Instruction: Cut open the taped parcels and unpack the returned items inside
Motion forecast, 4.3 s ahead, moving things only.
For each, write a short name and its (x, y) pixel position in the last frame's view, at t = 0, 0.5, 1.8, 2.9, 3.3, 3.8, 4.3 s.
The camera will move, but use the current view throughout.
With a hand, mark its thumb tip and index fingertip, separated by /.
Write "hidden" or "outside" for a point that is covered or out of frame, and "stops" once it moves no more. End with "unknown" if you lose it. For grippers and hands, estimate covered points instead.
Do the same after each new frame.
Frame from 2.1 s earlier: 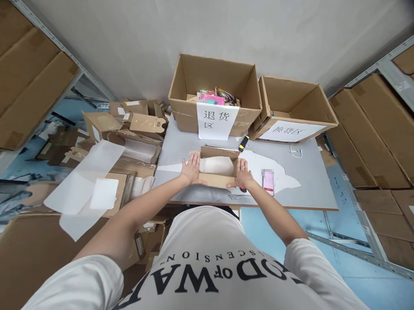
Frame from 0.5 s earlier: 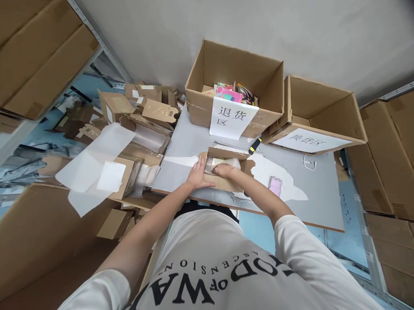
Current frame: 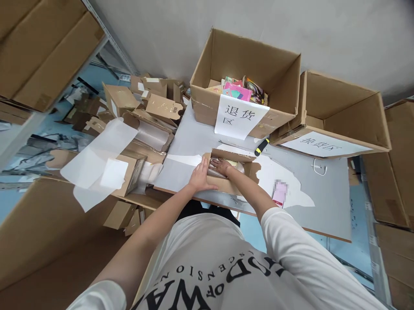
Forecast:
small open cardboard box: (228, 172) (229, 171) (223, 212) stops
white foam wrapping sheet: (226, 168) (228, 168) (238, 172) (243, 166) (243, 164) (211, 154) (143, 150)
pink and yellow illustrated pack: hidden hidden (243, 188) (233, 182) (234, 181) (239, 184) (241, 182)
right hand: (222, 175)/(211, 170) (217, 170)/(215, 170) (248, 166)/(250, 169) (250, 202)/(251, 198) (243, 200)/(244, 201) (251, 202)/(250, 197) (251, 201)/(250, 195)

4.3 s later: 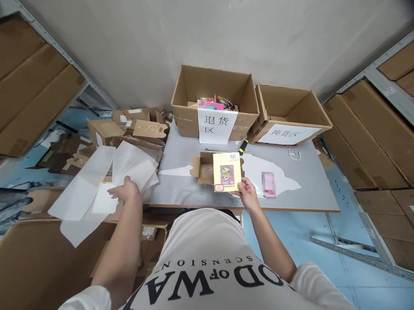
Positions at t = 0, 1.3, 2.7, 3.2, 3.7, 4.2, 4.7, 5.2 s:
small open cardboard box: (208, 169) (208, 169) (208, 169) (208, 169) (208, 169) (208, 169) (220, 167) (204, 170)
white foam wrapping sheet: (135, 168) (150, 194) stops
pink and yellow illustrated pack: (227, 171) (225, 176) (217, 167) (257, 133) (282, 117) hidden hidden hidden
left hand: (131, 175)/(115, 179) (203, 175)/(205, 169) (206, 174)/(208, 169) (206, 175)/(205, 170) (203, 178)/(202, 174) (187, 175)/(184, 171) (204, 183)/(202, 182) (189, 188)/(188, 187)
right hand: (238, 183)/(238, 181) (239, 169)/(230, 170) (227, 180)/(224, 174) (261, 146)/(261, 144) (289, 120)/(289, 119) (266, 151)/(266, 149) (235, 187)/(230, 179) (220, 186)/(216, 182)

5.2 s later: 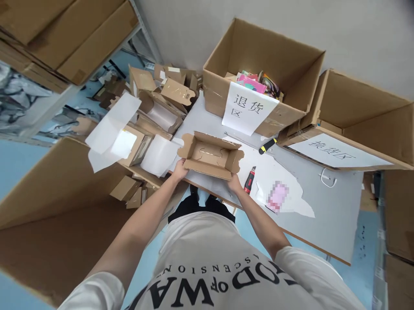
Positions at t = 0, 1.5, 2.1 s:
left hand: (192, 167)/(191, 165) (39, 212)/(24, 209) (33, 254)/(36, 250)
right hand: (222, 178)/(221, 172) (64, 176)/(65, 162) (68, 212)/(78, 199)

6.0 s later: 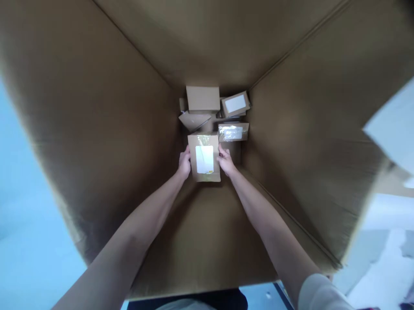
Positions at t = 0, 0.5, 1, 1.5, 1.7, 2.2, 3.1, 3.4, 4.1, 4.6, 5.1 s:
taped cardboard parcel with white labels: (204, 158) (234, 210) hidden hidden hidden outside outside outside outside outside outside
left hand: (192, 153)/(194, 146) (196, 213)/(190, 163) unknown
right hand: (218, 159)/(217, 144) (275, 220)/(275, 168) unknown

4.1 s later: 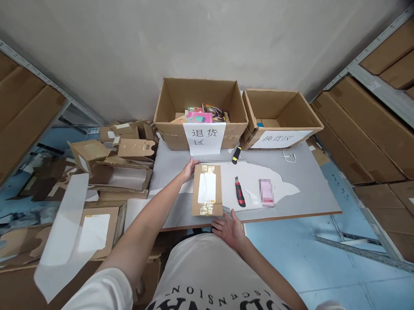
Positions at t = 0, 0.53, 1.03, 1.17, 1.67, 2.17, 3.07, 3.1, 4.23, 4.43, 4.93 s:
left hand: (192, 158)/(201, 162) (186, 164)/(192, 169) (178, 188)/(185, 184) (180, 193)/(186, 188) (187, 201)/(186, 192) (193, 203)/(191, 194) (188, 198)/(185, 189) (188, 198)/(185, 189) (185, 194)/(184, 189) (186, 207)/(183, 198) (190, 207)/(190, 199)
right hand: (233, 208)/(219, 210) (232, 198)/(222, 200) (234, 177)/(228, 176) (234, 178)/(228, 177) (235, 189)/(231, 184) (227, 206)/(228, 189) (230, 190)/(228, 190) (230, 190)/(228, 190) (233, 187)/(230, 186) (231, 205)/(235, 193) (227, 204)/(227, 193)

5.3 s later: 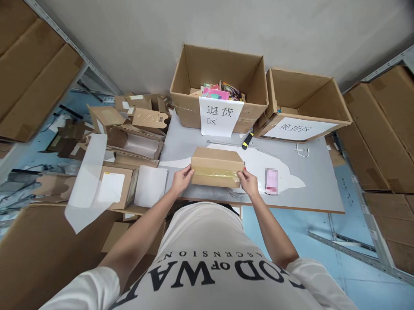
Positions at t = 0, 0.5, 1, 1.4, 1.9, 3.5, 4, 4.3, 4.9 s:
left hand: (195, 171)/(194, 165) (198, 167)/(196, 162) (196, 166)/(194, 162) (194, 178)/(193, 168) (193, 175)/(195, 170) (197, 188)/(195, 177) (197, 186)/(197, 179) (196, 182)/(196, 177) (200, 172)/(197, 164)
right hand: (238, 173)/(238, 170) (236, 168)/(235, 170) (237, 167)/(236, 172) (238, 183)/(239, 174) (235, 182)/(232, 181) (232, 191)/(234, 179) (230, 190)/(232, 179) (232, 187)/(232, 179) (239, 170)/(238, 172)

